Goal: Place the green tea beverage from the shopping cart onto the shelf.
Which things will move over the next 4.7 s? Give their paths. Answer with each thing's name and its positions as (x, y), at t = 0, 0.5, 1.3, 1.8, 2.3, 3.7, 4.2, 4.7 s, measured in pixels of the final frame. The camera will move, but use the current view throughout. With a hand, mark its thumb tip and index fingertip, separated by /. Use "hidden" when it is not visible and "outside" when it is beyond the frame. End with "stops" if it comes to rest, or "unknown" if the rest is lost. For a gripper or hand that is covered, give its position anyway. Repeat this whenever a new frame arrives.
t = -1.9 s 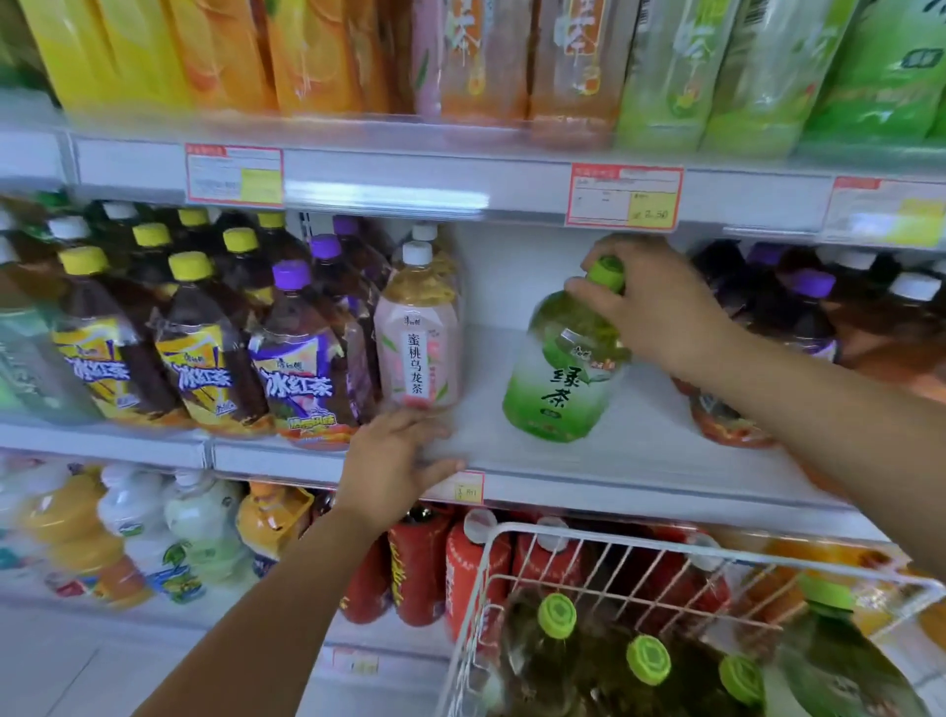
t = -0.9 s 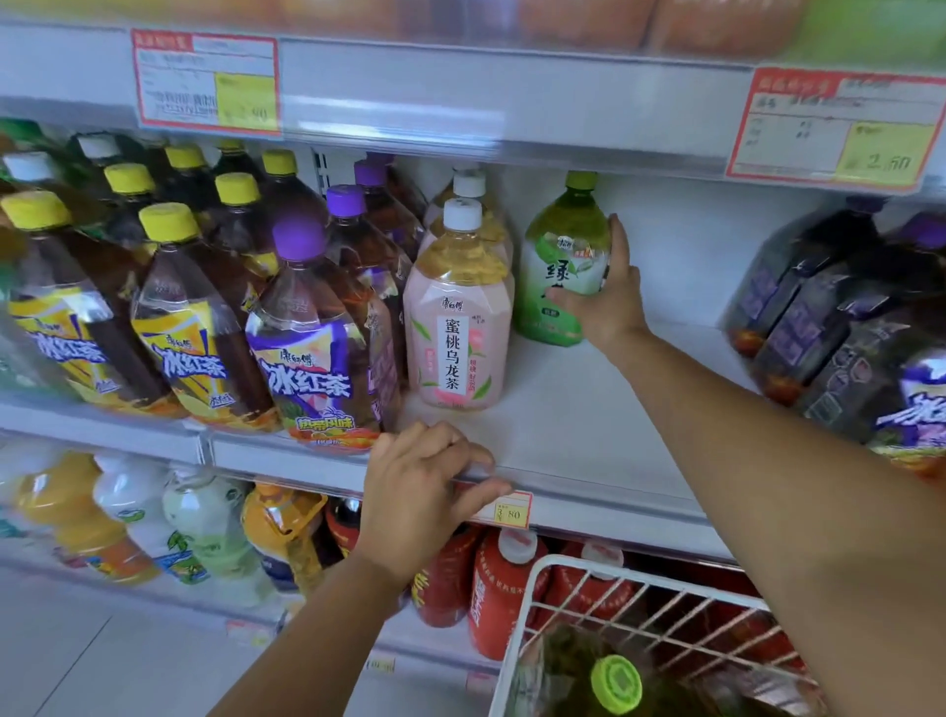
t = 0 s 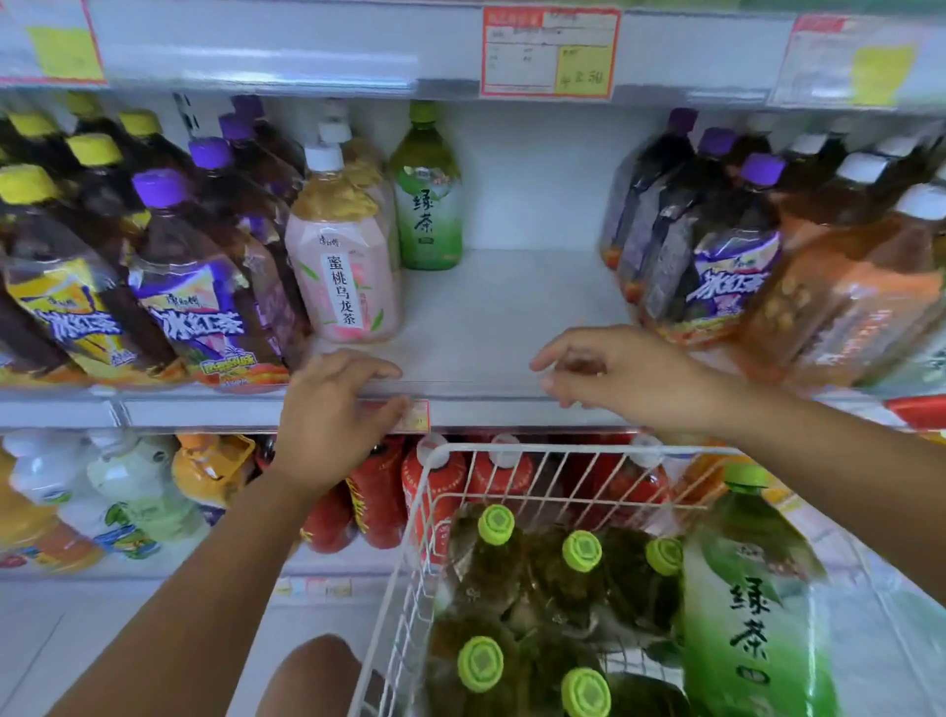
green tea bottle: (488, 569) (483, 562) (499, 315) (513, 256) (503, 211) (500, 195) stops
green tea bottle: (569, 588) (569, 588) (569, 588) (569, 588) hidden (558, 592) (537, 451) (547, 277)
left hand: (409, 395)/(397, 381) (416, 429)/(406, 381) (511, 340)/(484, 248) (417, 401)/(399, 371) (415, 394)/(395, 377) (488, 508)/(532, 464) (542, 480)/(538, 379) (467, 387)/(441, 315)
right hand: (537, 380)/(530, 373) (454, 538)/(473, 515) (477, 370)/(516, 249) (500, 284)/(547, 226) (497, 235)/(524, 189) (536, 563)/(553, 542) (583, 496)/(562, 328) (528, 313)/(581, 245)

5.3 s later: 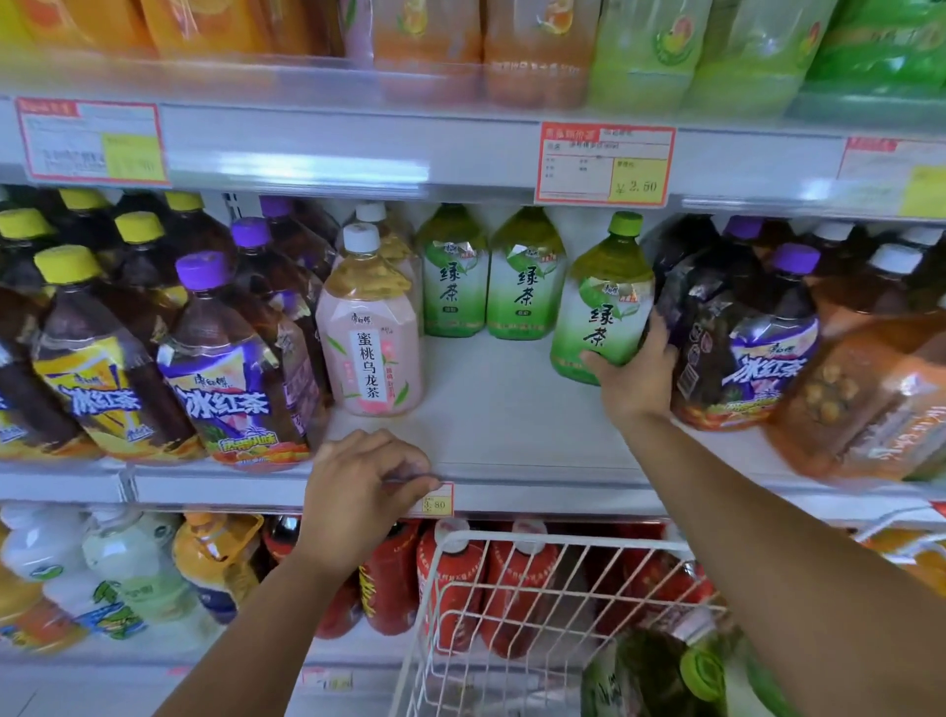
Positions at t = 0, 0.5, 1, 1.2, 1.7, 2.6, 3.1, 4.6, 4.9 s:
green tea bottle: (605, 306) (600, 282) (601, 275) stops
green tea bottle: (769, 687) (769, 687) (769, 687) (769, 687) outside (605, 462) (486, 337) (463, 299) (463, 299)
green tea bottle: (650, 680) (650, 680) (650, 680) (650, 680) (650, 680) (650, 680) (650, 680) outside outside
left hand: (439, 477)/(426, 476) (437, 475)/(424, 476) (439, 478)/(426, 481) (445, 483)/(431, 476) (660, 615)/(669, 555) (625, 498)/(597, 378) (420, 505)/(401, 459) (569, 596)/(569, 566) outside/(626, 623)
right hand: (578, 356)/(643, 315) (588, 327)/(634, 306) (580, 324)/(619, 306) (594, 378)/(602, 350) (725, 595)/(750, 560) (615, 553)/(624, 417) (474, 370)/(505, 321) outside/(627, 659) (603, 704)/(605, 675)

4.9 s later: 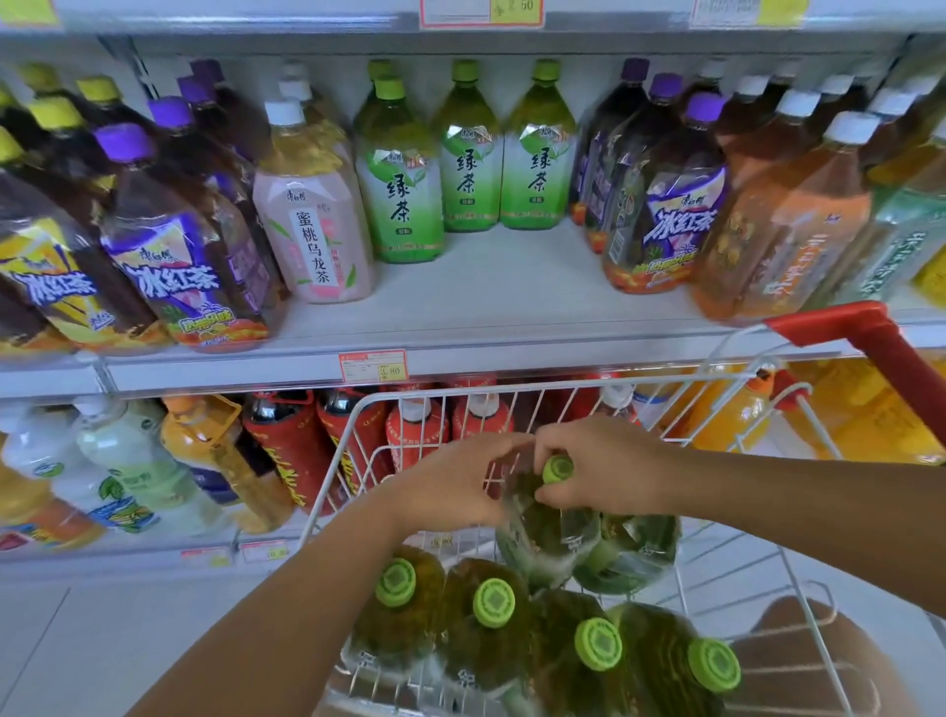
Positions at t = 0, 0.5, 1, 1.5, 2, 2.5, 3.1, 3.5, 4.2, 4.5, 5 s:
green tea bottle: (548, 520) (527, 412) (499, 218) (485, 194) (483, 183) (477, 170) stops
green tea bottle: (628, 547) (628, 547) (628, 547) (628, 547) (628, 547) (628, 547) (591, 530) (537, 436) (544, 214) (553, 207) (564, 195)
left hand: (523, 513)/(553, 440) (523, 434)/(520, 347) (455, 304)/(421, 230) (400, 354)/(384, 345) (402, 356)/(384, 345) (439, 403)/(443, 379) (533, 476)/(543, 419) (541, 465)/(525, 364) (408, 351)/(386, 322) (394, 347)/(384, 346) (393, 347)/(381, 345)
right hand: (531, 495)/(534, 476) (566, 445)/(530, 301) (483, 263)/(520, 187) (479, 217)/(523, 182) (484, 217)/(529, 186) (540, 449)/(570, 441) (607, 503)/(592, 473) (551, 379)/(531, 332) (530, 262)/(579, 195) (541, 240)/(611, 187) (555, 254)/(618, 215)

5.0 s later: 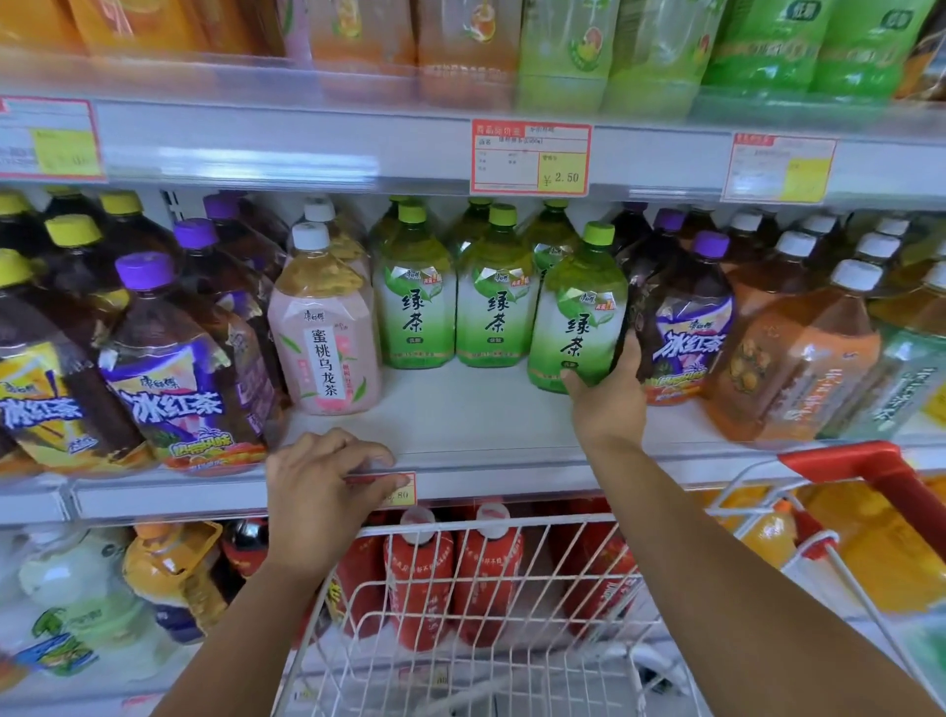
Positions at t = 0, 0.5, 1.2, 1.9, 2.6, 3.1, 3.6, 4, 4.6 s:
green tea bottle: (579, 315) (575, 299) (576, 288) stops
green tea bottle: outside outside outside outside (436, 395) (421, 335) stops
left hand: (404, 473)/(389, 465) (406, 472)/(391, 465) (392, 482)/(377, 445) outside/(375, 576) (458, 420)/(419, 336) (381, 488)/(362, 460) (382, 482)/(364, 469) (400, 546)/(396, 501) outside/(484, 647)
right hand: (570, 369)/(631, 332) (575, 343)/(609, 338) (492, 397)/(500, 358) (371, 692)/(369, 670) (423, 450)/(455, 326) (408, 357)/(450, 294) (421, 348)/(467, 296) (436, 656)/(439, 619) outside

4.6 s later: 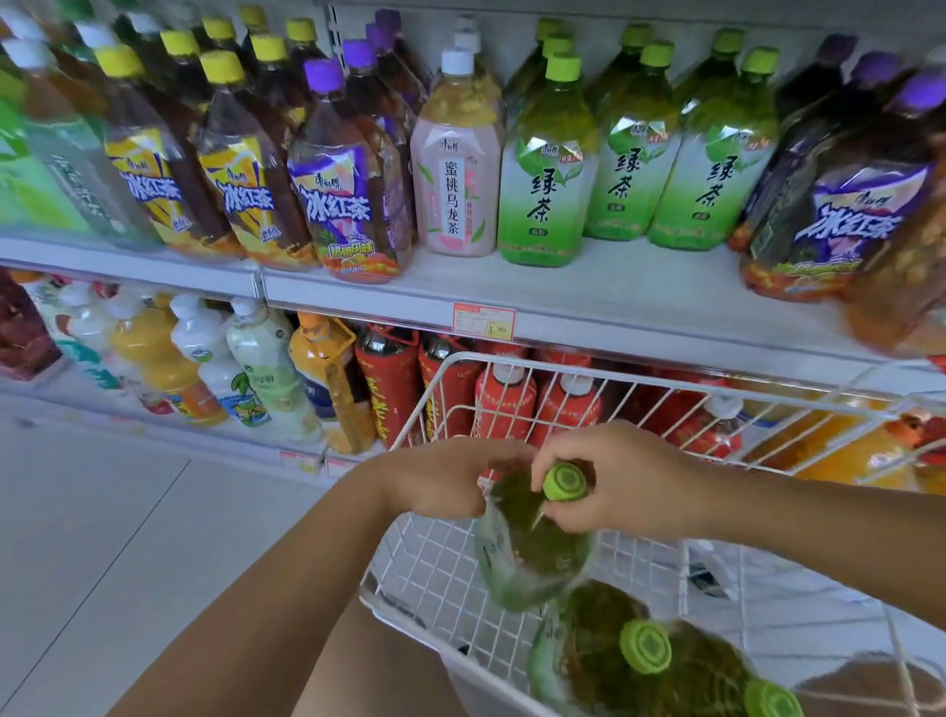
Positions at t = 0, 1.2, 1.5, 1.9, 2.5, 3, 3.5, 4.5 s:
green tea bottle: (532, 535) (650, 200) (644, 179) stops
green tea bottle: (603, 653) (603, 653) (603, 653) (603, 653) (612, 654) (626, 529) (647, 361) (749, 220)
left hand: (479, 504)/(550, 453) (516, 319)/(501, 299) (508, 324)/(500, 303) (503, 321)/(492, 295) (576, 417)/(586, 408) (595, 572)/(650, 479) (667, 393)/(636, 301) (538, 347)/(502, 297)
right hand: (544, 517)/(532, 494) (629, 244)/(671, 195) (627, 218)/(675, 182) (633, 261)/(681, 205) (630, 695)/(607, 609) (666, 525)/(624, 494) (635, 412)/(670, 293) (746, 249)/(805, 217)

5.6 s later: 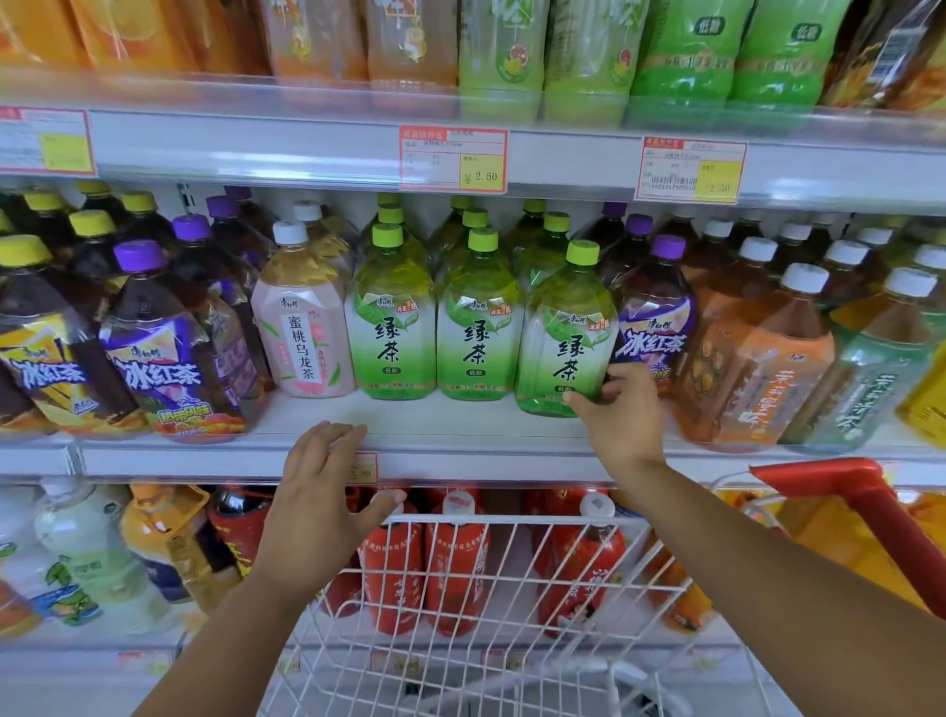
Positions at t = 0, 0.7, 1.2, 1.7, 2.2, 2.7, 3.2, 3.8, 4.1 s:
green tea bottle: outside outside outside outside (471, 530) (377, 361) (381, 357) (385, 348) (384, 337)
left hand: (398, 493)/(358, 430) (401, 490)/(367, 429) (491, 567)/(497, 541) outside/(583, 655) (491, 541)/(474, 432) (354, 462)/(345, 438) (352, 455)/(348, 444) (330, 461)/(343, 442) (346, 485)/(340, 448)
right hand: (568, 391)/(601, 376) (553, 394)/(569, 388) outside outside (481, 596)/(493, 437) (378, 400)/(415, 291) (377, 390)/(430, 301) (382, 387)/(432, 311) (420, 405)/(459, 333)

